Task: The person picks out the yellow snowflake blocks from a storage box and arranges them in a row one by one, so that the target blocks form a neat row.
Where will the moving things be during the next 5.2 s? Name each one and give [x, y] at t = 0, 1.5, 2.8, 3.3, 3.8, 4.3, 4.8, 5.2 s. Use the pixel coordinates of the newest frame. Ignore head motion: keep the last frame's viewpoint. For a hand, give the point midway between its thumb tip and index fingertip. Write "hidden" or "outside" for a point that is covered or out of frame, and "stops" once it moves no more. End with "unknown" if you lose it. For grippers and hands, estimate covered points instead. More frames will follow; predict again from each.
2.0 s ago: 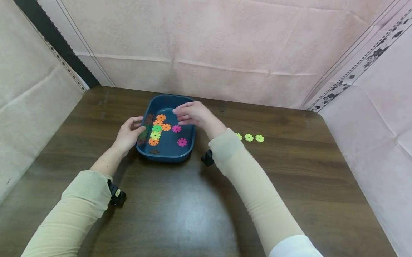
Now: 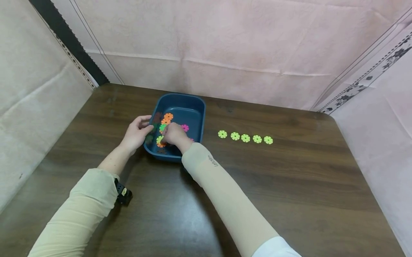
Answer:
yellow snowflake block: [160, 141] [171, 125] [234, 120] [258, 122] [275, 129] [280, 136] [281, 141] [281, 141]
right hand: [161, 141] [171, 120] [234, 117] [259, 119] [275, 127] [281, 134] [281, 138] [280, 139]

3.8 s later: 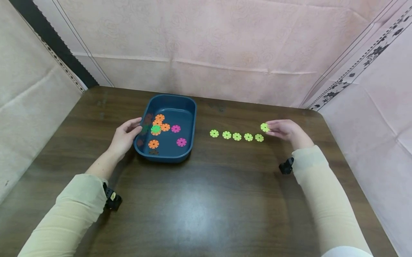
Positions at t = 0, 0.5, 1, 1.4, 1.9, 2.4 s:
yellow snowflake block: [265, 127] [270, 133] [272, 138] stops
left hand: [139, 121] [139, 121] [139, 121] [139, 121] [139, 121] [137, 109]
right hand: [265, 125] [271, 131] [271, 135] [271, 136] [272, 135] [277, 125]

